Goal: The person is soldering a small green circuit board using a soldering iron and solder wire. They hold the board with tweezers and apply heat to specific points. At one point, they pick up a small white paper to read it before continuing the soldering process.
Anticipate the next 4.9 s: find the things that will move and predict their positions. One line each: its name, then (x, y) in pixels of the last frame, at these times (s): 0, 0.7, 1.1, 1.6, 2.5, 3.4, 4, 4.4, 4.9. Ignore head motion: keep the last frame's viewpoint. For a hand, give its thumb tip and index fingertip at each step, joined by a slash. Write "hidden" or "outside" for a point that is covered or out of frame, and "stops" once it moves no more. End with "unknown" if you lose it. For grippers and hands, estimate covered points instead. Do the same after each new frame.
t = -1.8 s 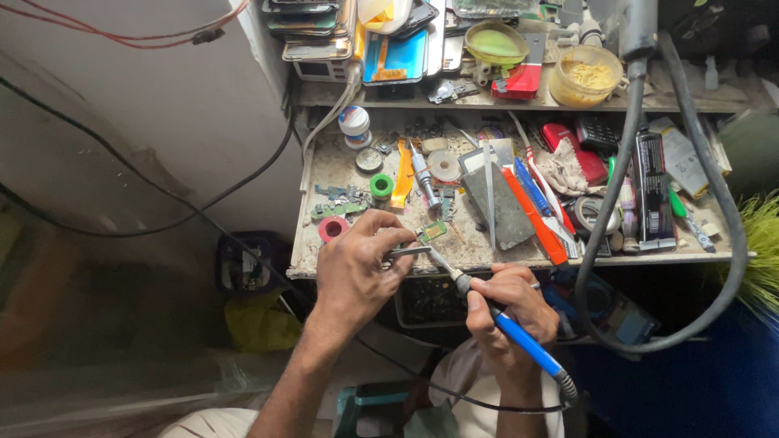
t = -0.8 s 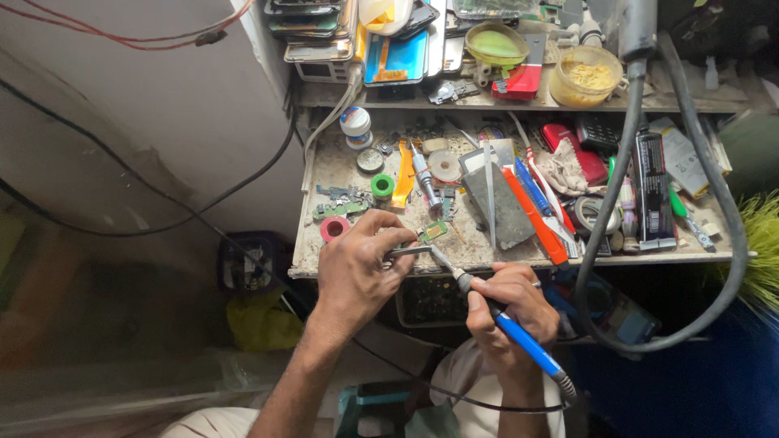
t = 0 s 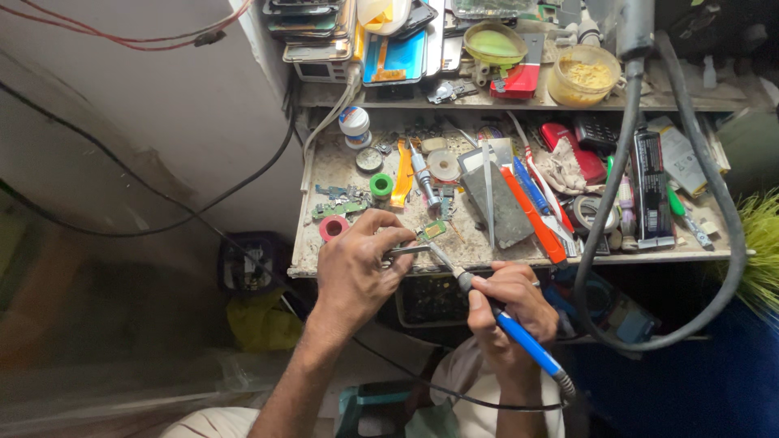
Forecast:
blue soldering iron: (500, 319) (500, 320) (520, 317) (514, 308) (401, 342) (398, 333) (401, 331) (398, 330) (402, 324)
metal tweezers: (404, 251) (404, 250) (395, 253) (408, 364) hidden (373, 314) (379, 314) (376, 316) (371, 318)
orange utility knife: (533, 214) (533, 214) (533, 214) (533, 214) (560, 207) (464, 275) (463, 274) (460, 275) (483, 251)
left hand: (411, 256)/(411, 236) (411, 255)/(411, 235) (403, 245)/(406, 216) (443, 341)/(444, 330) (403, 365)/(398, 340) (392, 324)/(416, 328) (394, 327)/(415, 325) (392, 328)/(412, 326) (407, 333)/(404, 320)
right hand: (472, 291)/(476, 283) (473, 292)/(478, 284) (501, 294)/(505, 278) (519, 298)/(505, 271) (570, 236)/(580, 211) (499, 294)/(485, 260) (488, 298)/(477, 269) (484, 300)/(475, 273) (496, 288)/(487, 263)

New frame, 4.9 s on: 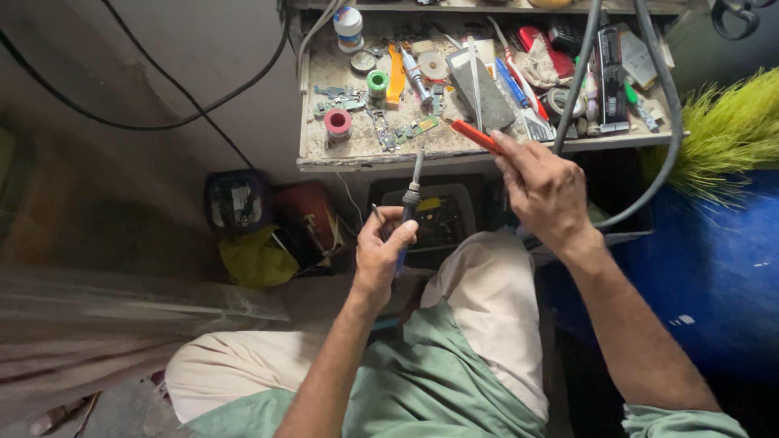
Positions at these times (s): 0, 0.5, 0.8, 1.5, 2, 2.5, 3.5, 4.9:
blue soldering iron: (408, 219) (408, 215) (413, 206) (422, 222) (467, 231) (512, 196) (506, 178) (502, 180)
metal tweezers: (379, 215) (397, 222) (410, 227) hidden hidden (356, 109) (391, 123) (391, 124)
orange utility knife: (482, 139) (470, 146) (471, 156) (529, 69) (527, 88) stops
left hand: (414, 226)/(409, 217) (412, 228)/(399, 212) (412, 228)/(404, 209) (427, 235)/(424, 223) (454, 232)/(456, 213) (339, 77)/(379, 115) (410, 127)/(403, 110) (410, 126)/(404, 111)
right hand: (497, 164)/(489, 138) (493, 165)/(487, 140) (492, 172)/(484, 145) (519, 101)/(534, 70) (458, 234)/(469, 208) (490, 173)/(500, 151) (486, 156)/(488, 156) (480, 157)/(483, 154)

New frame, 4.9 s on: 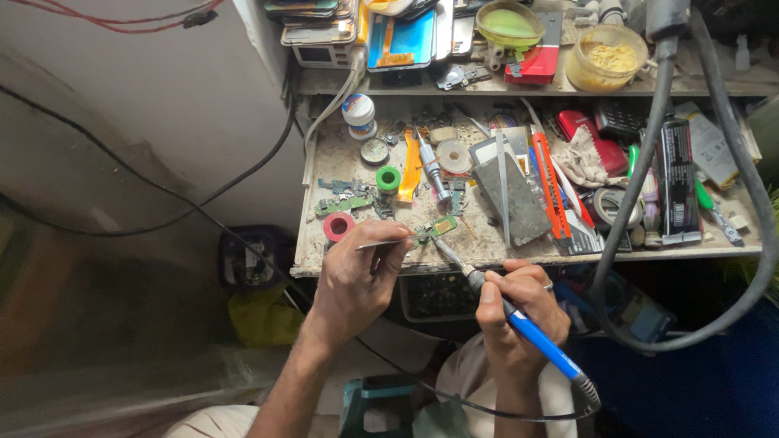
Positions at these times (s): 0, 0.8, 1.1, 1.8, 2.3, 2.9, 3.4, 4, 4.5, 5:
blue soldering iron: (511, 314) (576, 320) (578, 320) (517, 308) stops
right hand: (487, 282)/(491, 278) (549, 284)/(549, 288) (549, 283)/(548, 288) (493, 276)/(494, 277) stops

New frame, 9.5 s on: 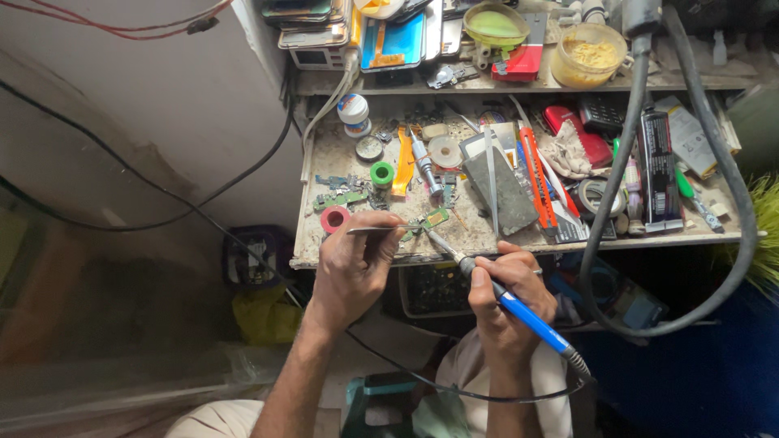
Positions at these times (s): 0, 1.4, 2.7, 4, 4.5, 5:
blue soldering iron: (503, 297) (508, 298) (526, 293) hidden (531, 307) (531, 296)
metal tweezers: (377, 229) (376, 231) (412, 244) (381, 302) stops
left hand: (401, 232)/(392, 221) (400, 233)/(391, 222) (412, 218)/(383, 175) outside outside outside
right hand: (477, 268)/(480, 262) (480, 267)/(482, 261) (501, 278)/(514, 244) (524, 267)/(535, 234) (512, 310)/(525, 262) (513, 297)/(522, 255)

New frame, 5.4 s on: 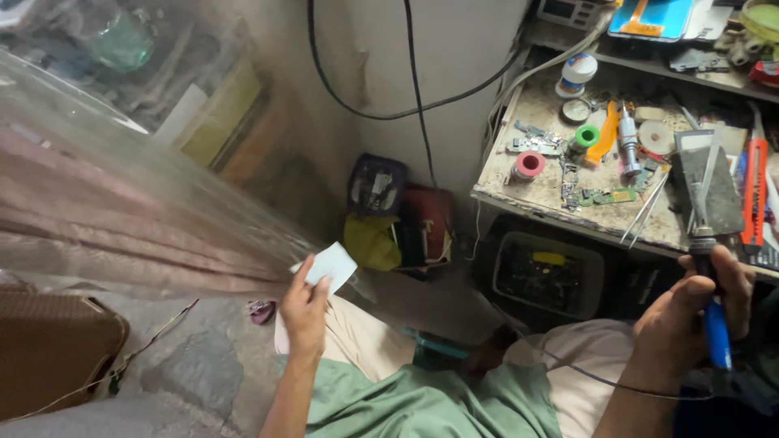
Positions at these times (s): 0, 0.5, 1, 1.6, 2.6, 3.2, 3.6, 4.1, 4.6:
blue soldering iron: (708, 290) (687, 286) (686, 282) (687, 278) (696, 277) (685, 265) (691, 273) stops
small white paper slip: (327, 268) (339, 238) (346, 233) (360, 243) (366, 291) stops
left hand: (327, 283)/(312, 260) (354, 273)/(335, 231) (360, 262)/(344, 224) (370, 281)/(354, 233) (367, 335)/(359, 282) stops
right hand: (696, 285)/(714, 255) (676, 284)/(694, 250) (670, 283)/(690, 249) (673, 280)/(692, 247) (679, 263)/(702, 243) (679, 268)/(687, 253) (680, 269)/(700, 255) stops

